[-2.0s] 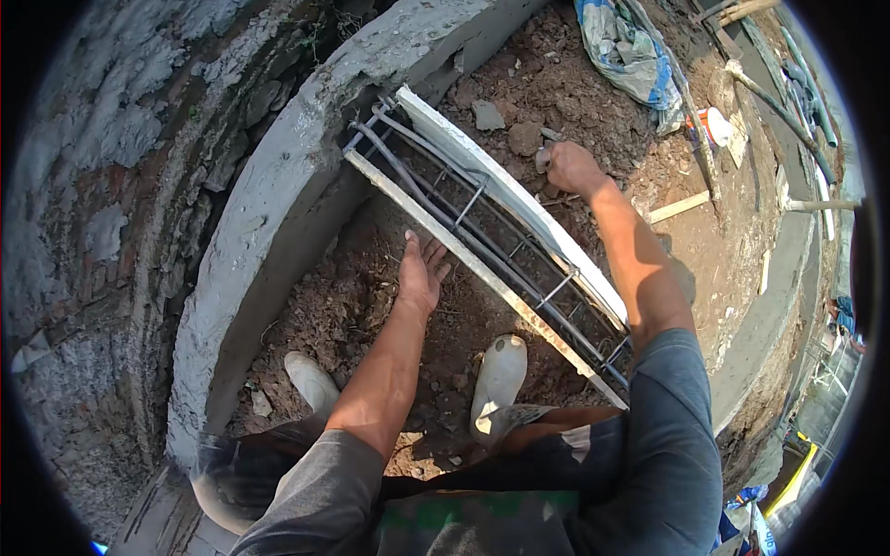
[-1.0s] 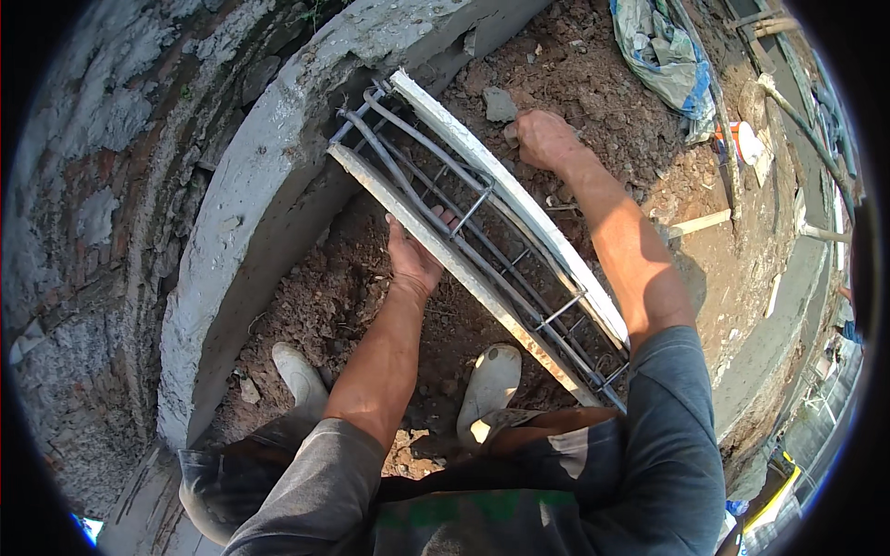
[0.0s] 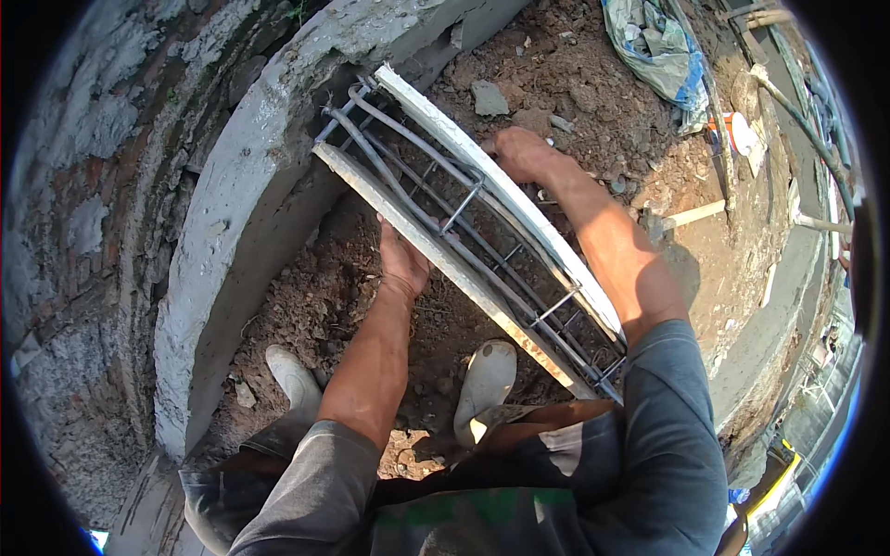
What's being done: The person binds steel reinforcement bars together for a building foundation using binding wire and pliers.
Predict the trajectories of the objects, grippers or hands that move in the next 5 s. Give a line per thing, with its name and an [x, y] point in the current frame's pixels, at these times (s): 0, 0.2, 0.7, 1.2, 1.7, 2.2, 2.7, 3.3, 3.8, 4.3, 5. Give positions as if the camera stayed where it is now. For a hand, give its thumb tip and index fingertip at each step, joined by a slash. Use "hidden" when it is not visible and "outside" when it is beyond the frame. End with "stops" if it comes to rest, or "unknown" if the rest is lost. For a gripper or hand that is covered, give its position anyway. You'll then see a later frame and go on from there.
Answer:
thin binding wire: hidden [478, 164] hidden hidden hidden hidden [375, 289] [349, 321] [417, 349] [382, 330] [428, 270]
left hand: [390, 216]/[427, 216] [391, 216]/[429, 218] [389, 212]/[421, 212] [374, 208]/[411, 212] [394, 216]/[399, 207] [410, 241]/[413, 239] [372, 298]/[373, 300] [333, 327]/[330, 323] [364, 333]/[383, 320] [365, 305]/[375, 305] [355, 289]/[361, 293]
right hand: [499, 166]/[490, 162] [497, 166]/[486, 159] [492, 153]/[490, 153] [506, 157]/[500, 157] [499, 166]/[492, 157] [642, 197]/[643, 178] [560, 146]/[560, 134] [533, 149]/[533, 144] [614, 222]/[591, 215] [561, 116]/[547, 98] [552, 130]/[550, 132]

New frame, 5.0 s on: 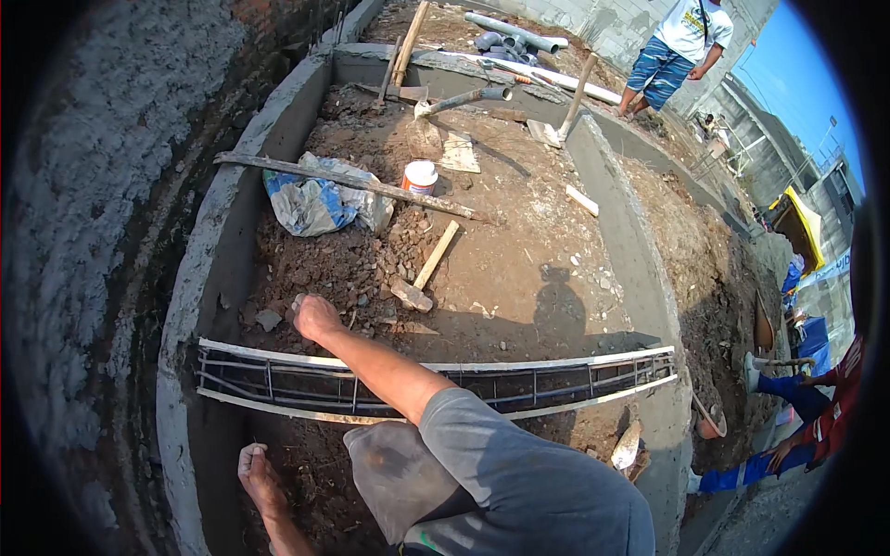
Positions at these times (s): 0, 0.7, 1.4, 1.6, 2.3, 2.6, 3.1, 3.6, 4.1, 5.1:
thin binding wire: [274, 416] [265, 358] [267, 347] [283, 335] [278, 344] [277, 343] [286, 344] [288, 341] [283, 352] [285, 354]
left hand: [256, 450]/[262, 451] [233, 328]/[240, 329] [275, 313]/[280, 313] [280, 312]/[283, 300] [289, 370]/[282, 351] [284, 363]/[279, 348] [285, 355]/[279, 350] [288, 351]/[281, 346] [278, 359]/[276, 356] [279, 357]/[277, 356]
right hand: [297, 307]/[301, 308] [273, 360]/[276, 353] [269, 360]/[275, 358] [282, 345]/[287, 345] [275, 331]/[281, 338] [275, 328]/[277, 337] [285, 316]/[290, 330] [299, 335]/[295, 329] [301, 351]/[300, 350] [302, 354]/[305, 355]

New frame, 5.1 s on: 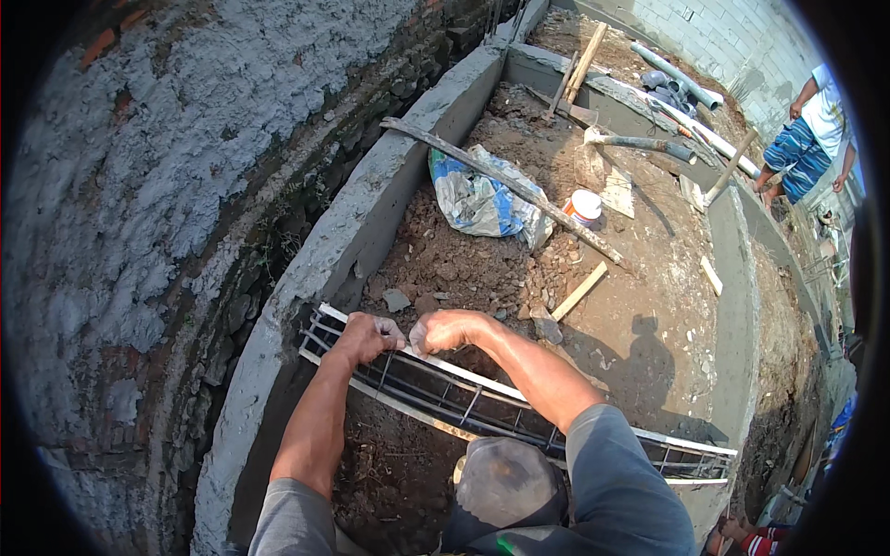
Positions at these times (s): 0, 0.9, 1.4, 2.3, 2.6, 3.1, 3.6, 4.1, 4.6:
thin binding wire: [407, 345] [411, 335] [408, 338] hidden hidden [385, 356] [385, 356] [385, 356] hidden
left hand: [400, 346]/[397, 342] [404, 354]/[401, 346] [403, 356]/[402, 342] [385, 338]/[380, 317] [340, 378]/[314, 379] [379, 370]/[367, 367] [378, 374]/[372, 368] [375, 370]/[371, 369] [362, 375]/[353, 373]
right hand: [426, 350]/[426, 351] [431, 330]/[433, 326] [420, 325]/[424, 323] [393, 333]/[396, 335] [430, 339]/[434, 333] [427, 361]/[443, 347] [422, 359]/[440, 347] [424, 361]/[448, 350] [415, 367]/[440, 361]

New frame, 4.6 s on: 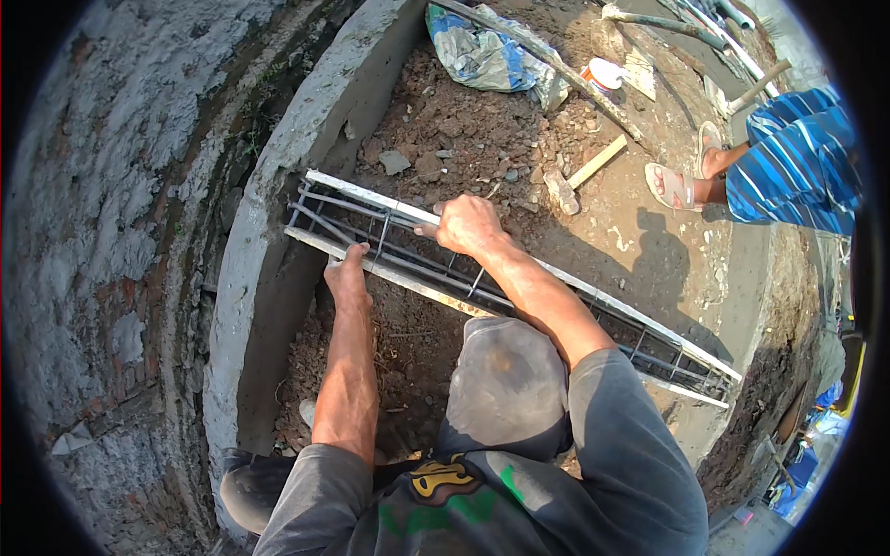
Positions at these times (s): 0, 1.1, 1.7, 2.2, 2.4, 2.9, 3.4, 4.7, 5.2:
left hand: [364, 245]/[355, 245] [373, 229]/[360, 207] [339, 318]/[326, 299] [401, 529]/[376, 436] outside/[385, 485] [254, 518]/[255, 512] outside outside outside
right hand: [422, 232]/[450, 226] [398, 220]/[408, 200] [485, 258]/[501, 229] [658, 500]/[662, 488] [690, 500]/[680, 494] outside outside [742, 529]/[733, 531] [801, 478]/[794, 475]

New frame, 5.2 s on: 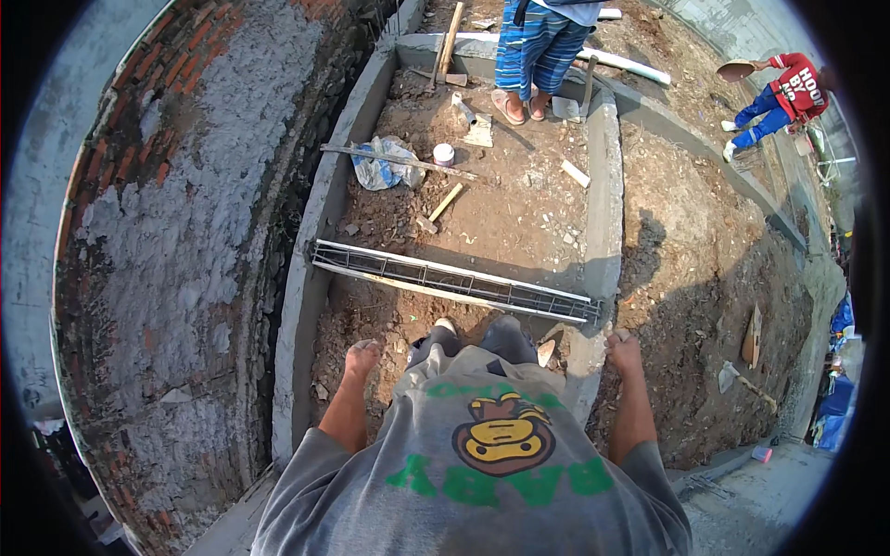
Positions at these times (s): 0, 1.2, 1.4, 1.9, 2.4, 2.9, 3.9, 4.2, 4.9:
left hand: [375, 342]/[377, 342] [427, 341]/[426, 347] [425, 310]/[422, 311] [430, 280]/[428, 280] [403, 283]/[399, 285] [431, 288]/[423, 288] [450, 291]/[443, 292] [453, 299]/[446, 299] [418, 307]/[415, 306]
right hand: [608, 336]/[605, 336] [503, 489]/[502, 495] [516, 474]/[514, 481] [526, 452]/[521, 457] [528, 434]/[526, 438] [568, 408]/[564, 412] [570, 383]/[567, 386] [541, 348]/[540, 346] [599, 350]/[596, 355]

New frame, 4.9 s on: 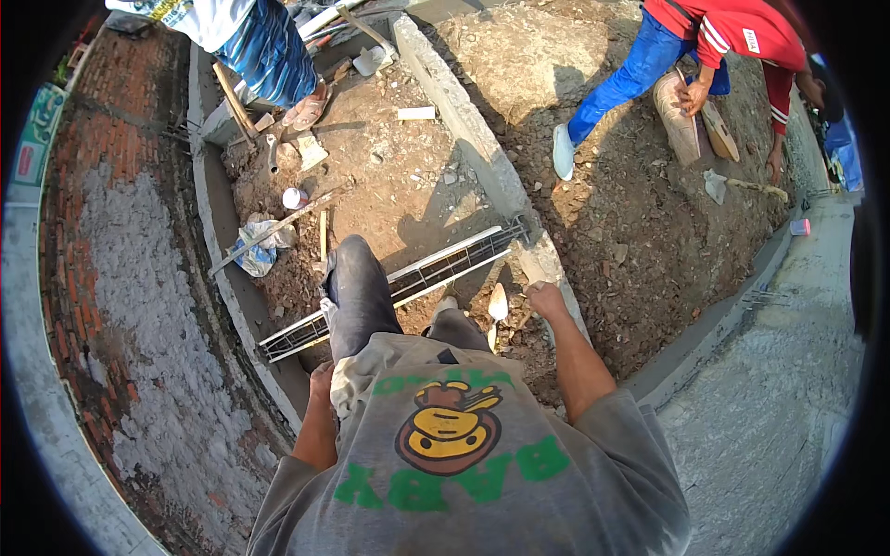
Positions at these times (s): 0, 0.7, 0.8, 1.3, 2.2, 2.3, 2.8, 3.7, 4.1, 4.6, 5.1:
sledgehammer with wooden handle: [324, 240] [324, 240] [324, 240] [324, 240] [324, 240] [324, 240] [330, 248] [342, 254] [313, 263] [326, 243] [311, 266]
long weathered wooden pole: [275, 227] [275, 227] [275, 227] [275, 227] [275, 227] [275, 227] [275, 227] [280, 229] [281, 244] [283, 245] [295, 200]
crumpled blue and white sack: [260, 246] [260, 246] [260, 246] [260, 246] [260, 246] [260, 246] [260, 246] [260, 246] [255, 235] [256, 218] [285, 160]
left hand: [336, 364]/[338, 361] [343, 210]/[345, 214] [337, 178]/[339, 181] [322, 217]/[324, 225] [381, 289]/[388, 291] [376, 283]/[384, 285] [330, 251]/[345, 243] [342, 256]/[343, 254] [307, 262]/[317, 255] [307, 238]/[314, 235] [317, 261]/[324, 264]
right hand: [525, 290]/[529, 293] [523, 310]/[523, 324] [495, 291]/[503, 302] [521, 309]/[520, 314] [377, 139]/[384, 137] [337, 188]/[345, 183] [334, 227]/[335, 228] [279, 232]/[277, 230] [291, 234]/[292, 231] [286, 219]/[287, 218] [317, 162]/[316, 164]

